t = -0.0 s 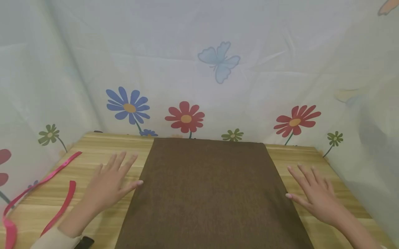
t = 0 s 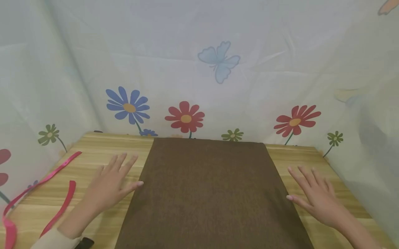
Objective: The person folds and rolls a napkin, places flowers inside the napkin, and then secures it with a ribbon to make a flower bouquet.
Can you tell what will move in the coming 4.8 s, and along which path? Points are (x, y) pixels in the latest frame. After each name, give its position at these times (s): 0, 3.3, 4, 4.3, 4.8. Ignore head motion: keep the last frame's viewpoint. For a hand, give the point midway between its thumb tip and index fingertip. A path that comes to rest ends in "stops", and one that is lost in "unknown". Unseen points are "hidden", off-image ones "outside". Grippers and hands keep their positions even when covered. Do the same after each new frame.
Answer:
brown cloth napkin: (211, 194) (211, 193) (208, 193) (205, 192) (200, 189)
left hand: (138, 168) (119, 244) stops
right hand: (281, 180) (311, 248) (262, 196) (243, 179) (219, 160)

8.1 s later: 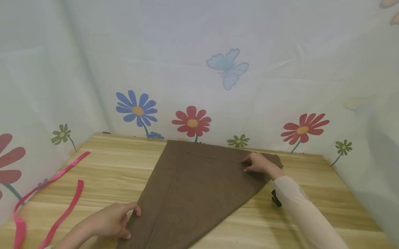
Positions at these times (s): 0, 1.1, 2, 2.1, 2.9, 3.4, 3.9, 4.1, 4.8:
brown cloth napkin: (196, 188) (221, 203) (229, 207) (229, 207) (229, 208) (228, 207) (228, 207) (228, 207) (227, 200)
left hand: (135, 224) (158, 206) (163, 200) (163, 202) (159, 219) (149, 214) stops
right hand: (238, 165) (276, 193) (281, 201) (274, 195) (240, 168) (235, 166) (233, 159) (233, 157) (229, 142)

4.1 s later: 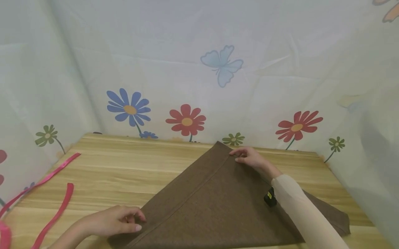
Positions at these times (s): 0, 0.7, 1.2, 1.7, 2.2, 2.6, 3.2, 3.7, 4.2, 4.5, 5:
brown cloth napkin: (224, 207) (223, 200) (222, 194) (222, 195) (221, 197) (222, 196) stops
left hand: (141, 221) (141, 218) (143, 210) (144, 212) (143, 215) (143, 214) (147, 206) (149, 204) (146, 204) (145, 208) (147, 209)
right hand: (228, 156) (224, 141) (222, 134) (219, 139) (220, 148) (227, 151) (265, 165) (293, 179) (300, 191) (296, 200) (296, 203)

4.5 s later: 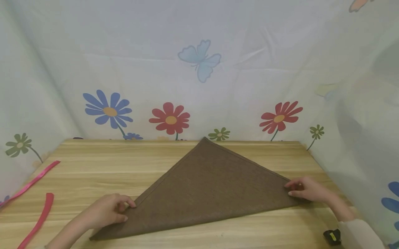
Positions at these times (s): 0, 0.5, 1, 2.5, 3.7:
left hand: (131, 211) (133, 212) (137, 221) (164, 217) (169, 205)
right hand: (280, 189) (281, 193) (277, 184) (251, 163) (247, 164)

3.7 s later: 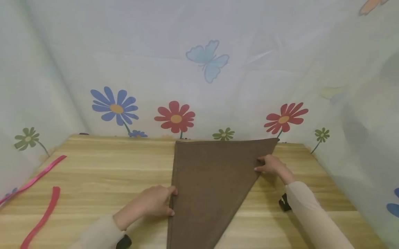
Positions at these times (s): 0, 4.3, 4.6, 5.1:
left hand: (173, 203) outside outside outside

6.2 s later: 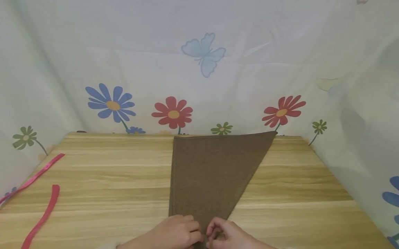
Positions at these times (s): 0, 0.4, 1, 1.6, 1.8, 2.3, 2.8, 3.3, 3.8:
left hand: (195, 239) (195, 237) (196, 236) (201, 223) (203, 221) (202, 223) (202, 224) (203, 220) (203, 218)
right hand: (205, 237) (204, 237) (204, 236) (207, 229) (208, 228) (210, 223) stops

